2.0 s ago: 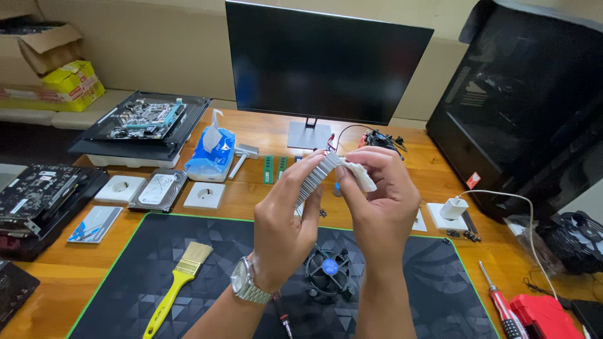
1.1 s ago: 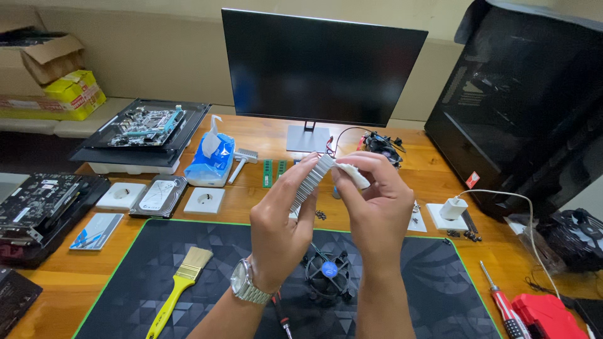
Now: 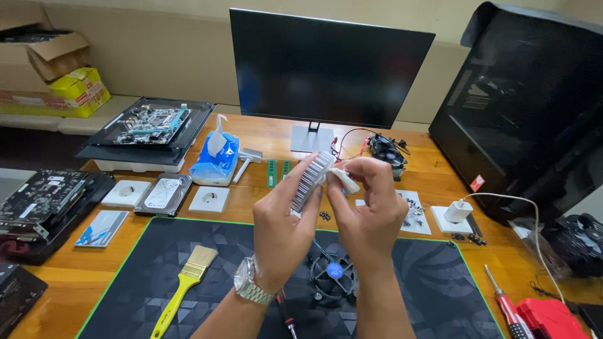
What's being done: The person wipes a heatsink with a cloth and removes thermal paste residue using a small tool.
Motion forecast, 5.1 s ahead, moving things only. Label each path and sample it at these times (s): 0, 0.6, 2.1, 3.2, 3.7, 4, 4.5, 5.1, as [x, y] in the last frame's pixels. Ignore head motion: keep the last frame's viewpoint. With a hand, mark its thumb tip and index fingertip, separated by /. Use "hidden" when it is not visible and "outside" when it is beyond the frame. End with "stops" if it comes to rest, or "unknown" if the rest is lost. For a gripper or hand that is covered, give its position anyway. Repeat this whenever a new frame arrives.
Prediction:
round finned aluminum heatsink: [312, 181] [315, 185] [297, 176] [301, 177] [300, 176] [300, 176] [298, 177] [294, 175]
small white cleaning cloth: [344, 180] [361, 171] [330, 188] [342, 181] [342, 192] [342, 187] [340, 188] [347, 199]
left hand: [324, 190]/[314, 157] [323, 191]/[324, 158] [309, 182]/[311, 181] [319, 186]/[317, 179] [313, 188]/[316, 186] [313, 184]/[317, 182] [315, 185]/[316, 184] [307, 185]/[311, 184]
right hand: [325, 176]/[345, 168] [342, 164]/[364, 163] [318, 191]/[318, 176] [325, 185]/[336, 168] [325, 185]/[321, 180] [325, 185]/[322, 179] [323, 188]/[326, 172] [320, 189]/[317, 184]

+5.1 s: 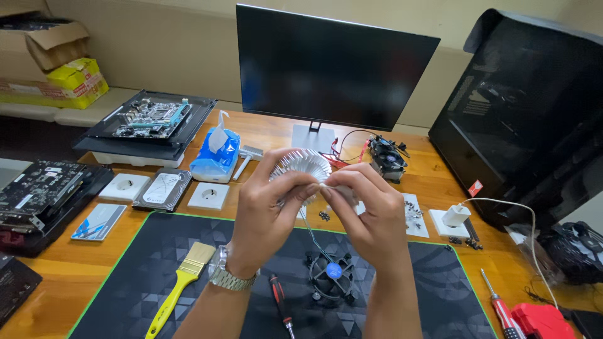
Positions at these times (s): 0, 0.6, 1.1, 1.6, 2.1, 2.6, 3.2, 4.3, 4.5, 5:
round finned aluminum heatsink: [301, 173] [298, 171] [300, 166] [312, 169] [318, 174] [324, 182] [318, 177] [321, 173] stops
small white cleaning cloth: [352, 199] [335, 197] [347, 189] [366, 186] [363, 184] [360, 182] [346, 181] [348, 183] [345, 184] [349, 179]
left hand: [313, 184]/[317, 182] [311, 182]/[315, 179] [303, 178]/[312, 168] [312, 186]/[314, 189] [317, 190]/[326, 198] [330, 195]/[344, 196] [314, 187]/[315, 147] [318, 186]/[326, 156] [316, 184]/[323, 155] [325, 181]/[328, 153]
right hand: [326, 188]/[323, 183] [318, 195]/[320, 185] [326, 180]/[323, 178] [353, 170]/[342, 174] [357, 168]/[347, 172] [356, 174]/[346, 176] [334, 178]/[328, 170] [336, 171]/[331, 172] [334, 172]/[327, 173] [339, 168]/[333, 171]

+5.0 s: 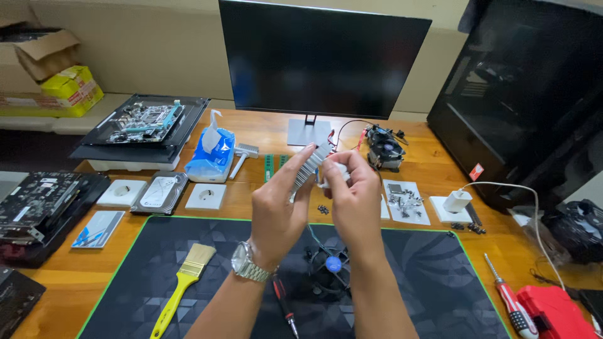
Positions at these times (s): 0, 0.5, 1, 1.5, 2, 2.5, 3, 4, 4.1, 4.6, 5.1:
round finned aluminum heatsink: [309, 168] [313, 168] [312, 168] [309, 170] [306, 166] [305, 198] [327, 210] [289, 203] [289, 200] [285, 194] [280, 185]
small white cleaning cloth: [338, 172] [335, 176] [334, 172] [333, 175] [333, 174] hidden hidden hidden hidden [317, 188] [326, 191]
left hand: [313, 176]/[313, 147] [312, 178]/[315, 149] [310, 177]/[317, 150] [313, 178]/[312, 152] [313, 175]/[308, 147] [321, 206]/[312, 212] [294, 255]/[308, 228] [272, 230]/[278, 181] [276, 201]/[283, 172] [277, 202]/[275, 139] [278, 197]/[260, 133]
right hand: [327, 162]/[321, 166] [325, 165]/[321, 170] [330, 162]/[327, 160] [330, 162]/[326, 165] [323, 162]/[320, 164] [316, 201]/[330, 186] [347, 226]/[357, 210] [320, 226]/[318, 212] [320, 220]/[315, 209] [331, 214]/[329, 199] [333, 198]/[328, 191]

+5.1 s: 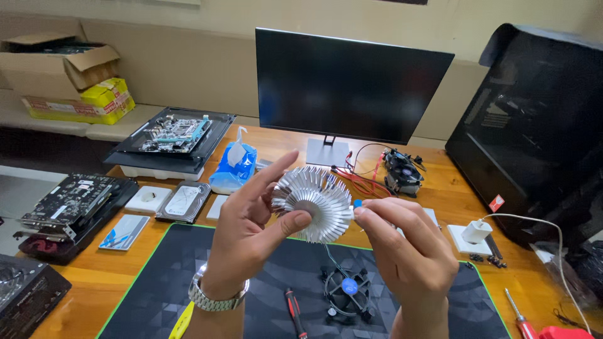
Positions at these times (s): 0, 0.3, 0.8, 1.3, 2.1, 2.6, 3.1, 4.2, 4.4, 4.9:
round finned aluminum heatsink: [312, 203] [313, 205] [325, 201] [341, 204] [338, 199] [340, 202] [331, 196] [330, 192] [335, 193] [334, 195]
small white cleaning cloth: [356, 213] [361, 206] [369, 195] [367, 210] [358, 210] [366, 209] [358, 204] [351, 201] [360, 196] [348, 196]
left hand: [310, 215]/[296, 155] [317, 217]/[296, 159] [336, 221]/[305, 191] [342, 220]/[315, 206] [341, 207]/[332, 192] [353, 215]/[334, 194] [345, 210]/[323, 191] [343, 202]/[320, 188] [348, 206]/[327, 188] [341, 203]/[335, 180]
right hand: [363, 220]/[358, 213] [365, 215]/[361, 210] [366, 204]/[375, 198] [370, 198]/[374, 190] [362, 200]/[361, 193] [368, 196]/[370, 191] [360, 197]/[361, 194] [352, 191]/[353, 188] [367, 187]/[365, 185] [351, 205]/[351, 198]

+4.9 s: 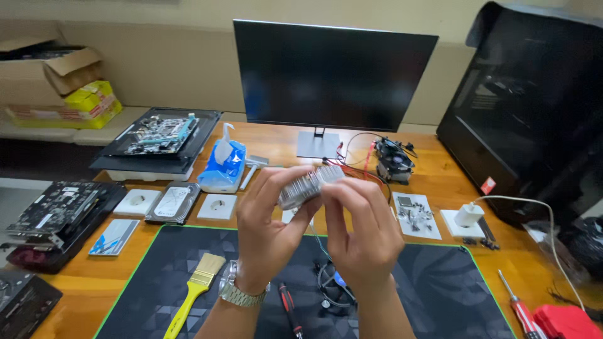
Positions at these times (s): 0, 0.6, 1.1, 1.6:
small white cleaning cloth: [323, 186] [321, 206] [323, 207] [325, 202]
left hand: [320, 194]/[310, 170] [313, 209]/[308, 184] [314, 208]/[302, 182] [309, 205]/[304, 186]
right hand: [327, 195]/[326, 188] [323, 217]/[330, 212] [324, 218]/[331, 214] [327, 212]/[329, 210]

